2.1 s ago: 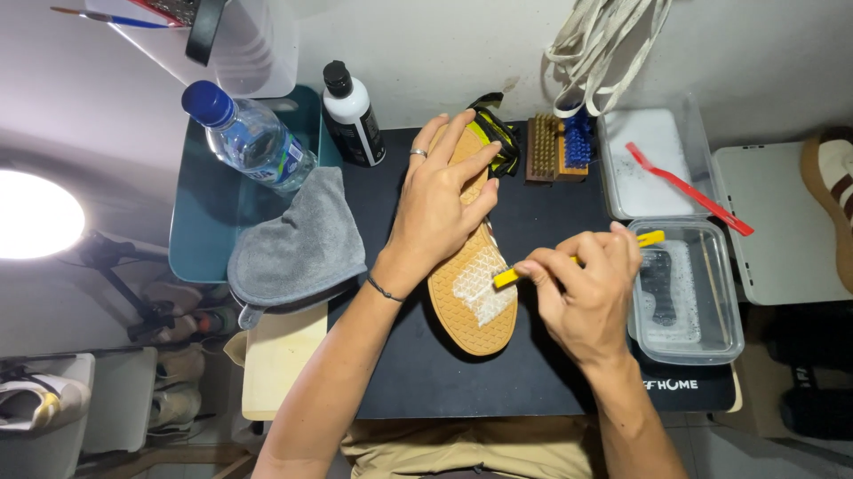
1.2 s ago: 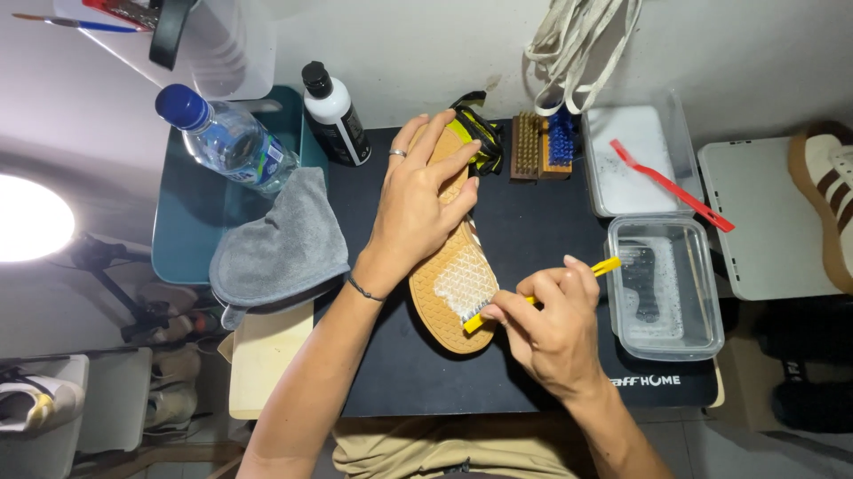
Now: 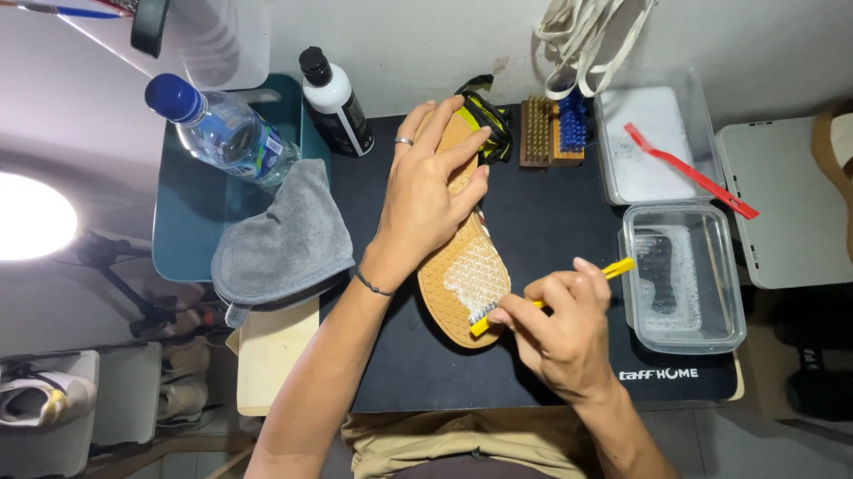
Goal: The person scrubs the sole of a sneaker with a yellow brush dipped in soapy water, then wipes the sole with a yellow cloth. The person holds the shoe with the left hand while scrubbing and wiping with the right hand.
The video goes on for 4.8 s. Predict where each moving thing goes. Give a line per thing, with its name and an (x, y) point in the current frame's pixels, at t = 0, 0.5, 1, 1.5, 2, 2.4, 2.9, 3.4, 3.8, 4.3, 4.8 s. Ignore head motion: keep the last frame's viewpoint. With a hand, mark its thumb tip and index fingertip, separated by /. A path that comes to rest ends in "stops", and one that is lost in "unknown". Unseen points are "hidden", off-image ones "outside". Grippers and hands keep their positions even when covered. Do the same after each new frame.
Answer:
yellow long-handled brush: (548, 299) (546, 305) (548, 309) (540, 326) (537, 336) (530, 341) (529, 340) (534, 327) (528, 314) (520, 310) (535, 260)
left hand: (480, 165)/(489, 134) (478, 164)/(488, 135) (479, 165)/(488, 136) (477, 163)/(487, 134) (478, 166)/(487, 134) (480, 165)/(489, 132) (480, 165)/(487, 133) (482, 165)/(488, 135) (483, 165)/(489, 137) (482, 163)/(489, 137) (485, 161)/(465, 105)
right hand: (497, 306)/(503, 305) (497, 312)/(503, 309) (493, 305)/(500, 309) (490, 318)/(498, 307) (499, 327)/(494, 305) (492, 332)/(493, 319) (490, 328)/(492, 315) (492, 315)/(493, 302) (485, 303)/(486, 288) (478, 304)/(475, 284) (515, 253)/(508, 241)

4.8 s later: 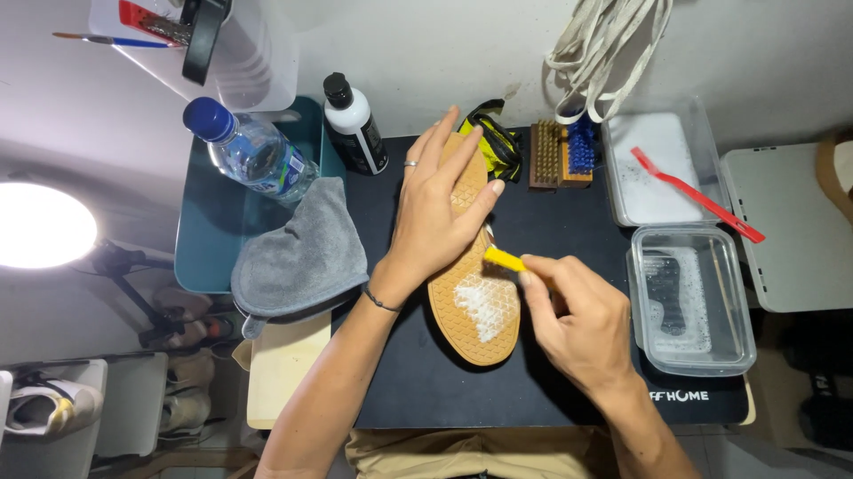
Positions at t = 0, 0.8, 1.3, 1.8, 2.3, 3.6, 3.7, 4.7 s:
yellow long-handled brush: (546, 279) (549, 232) (548, 222) (547, 231) (527, 232) (539, 237) (547, 230) (524, 238)
left hand: (499, 183)/(481, 130) (460, 185)/(459, 140) (462, 188)/(458, 140) (463, 188)/(457, 141) (459, 189)/(450, 133) (481, 207)/(475, 162) stops
right hand: (527, 272)/(520, 260) (503, 244)/(516, 242) (495, 235)/(512, 236) (540, 216)/(544, 206) (528, 221)/(518, 223) (483, 247)/(511, 250) (492, 235)/(520, 240) (469, 253)/(493, 249)

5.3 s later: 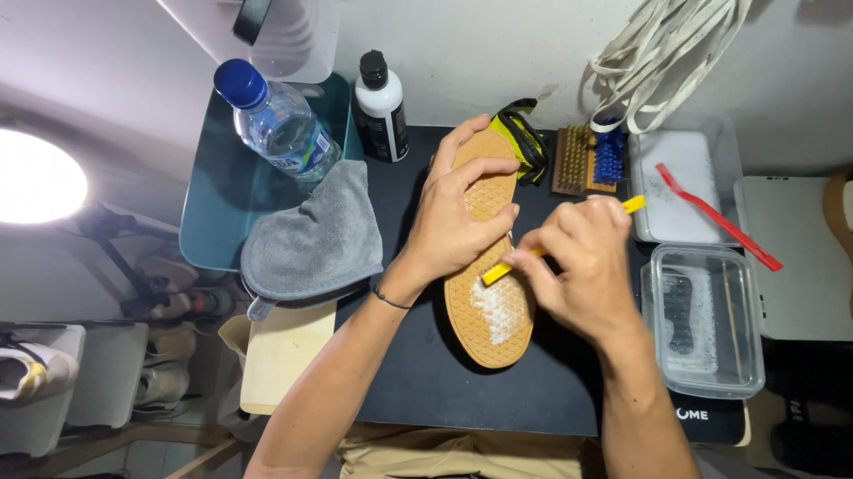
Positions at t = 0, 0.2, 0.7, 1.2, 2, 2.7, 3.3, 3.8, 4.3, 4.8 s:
yellow long-handled brush: (561, 241) (550, 252) (551, 254) (568, 249) (586, 251) (582, 261) (566, 279) (570, 284) (589, 298) (607, 307)
right hand: (507, 250)/(531, 250) (495, 265)/(518, 263) (493, 266)/(519, 266) (507, 257)/(534, 258) (526, 254)/(551, 257) (524, 261)/(547, 265) (504, 284)/(528, 287) (509, 283)/(532, 288) (526, 283)/(548, 293) (549, 282)/(563, 299)

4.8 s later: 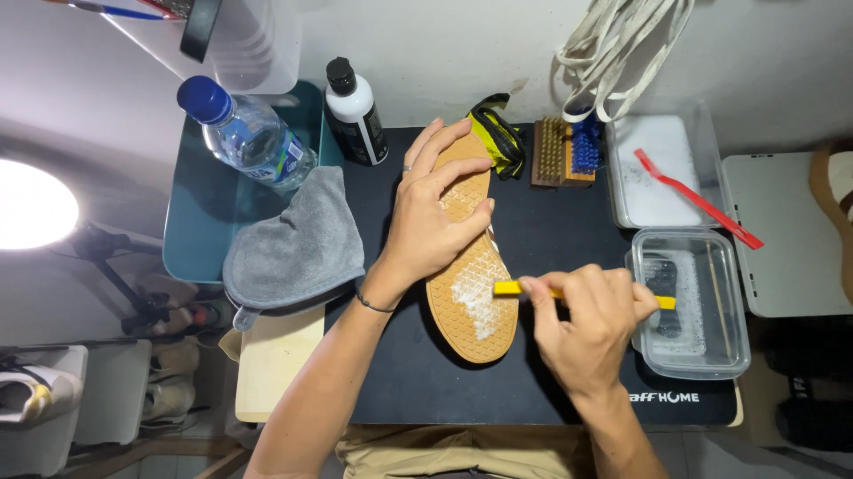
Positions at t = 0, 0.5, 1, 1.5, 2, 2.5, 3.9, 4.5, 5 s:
yellow long-handled brush: (584, 295) (592, 302) (590, 317) (585, 326) (575, 331) (565, 335) (582, 315) (574, 305) (574, 294)
right hand: (527, 273)/(541, 290) (539, 275)/(553, 300) (539, 292)/(551, 316) (523, 306)/(539, 323) (515, 317)/(530, 334) (507, 324)/(519, 338) (524, 295)/(536, 312) (513, 294)/(531, 308) (513, 281)/(530, 296)

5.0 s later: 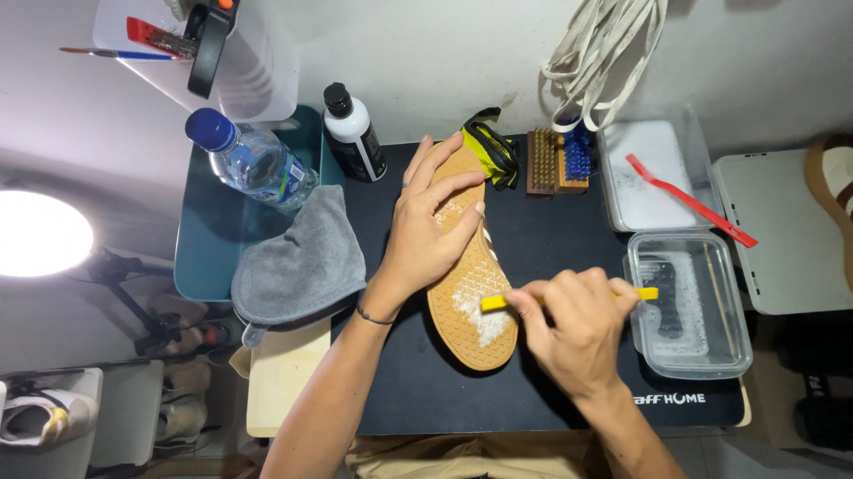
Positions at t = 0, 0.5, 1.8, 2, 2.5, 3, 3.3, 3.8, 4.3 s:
yellow long-handled brush: (569, 298) (584, 285) (556, 279) (576, 276) (572, 282) (556, 287) (535, 297) (539, 303) (553, 305)
left hand: (474, 205)/(485, 181) (449, 240)/(454, 182) (447, 236)/(438, 182) (448, 235)/(439, 181) stops
right hand: (509, 288)/(527, 302) (524, 271)/(542, 277) (494, 261)/(512, 271) (517, 252)/(535, 263) (513, 256)/(531, 268) (497, 266)/(512, 279) (475, 286)/(493, 296) (482, 289)/(497, 302) (496, 292)/(511, 307)

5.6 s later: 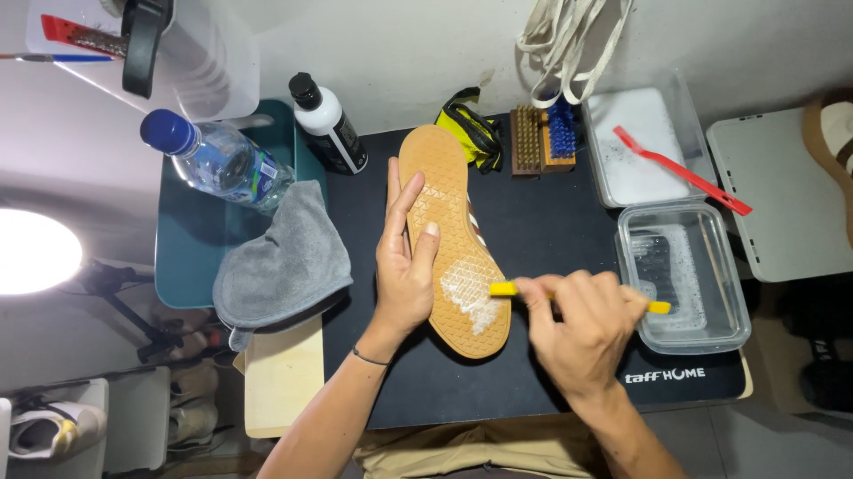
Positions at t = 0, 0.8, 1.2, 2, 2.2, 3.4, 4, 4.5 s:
yellow long-handled brush: (580, 298) (576, 309) (594, 298) (580, 290) (590, 285) (580, 287) (543, 294) (547, 296)
right hand: (520, 277)/(538, 294) (511, 294)/(529, 310) (527, 283)/(545, 298) (512, 293)/(532, 299) (526, 283)/(541, 291) (513, 296)/(530, 298) (484, 316)/(502, 310) (492, 316)/(504, 306)

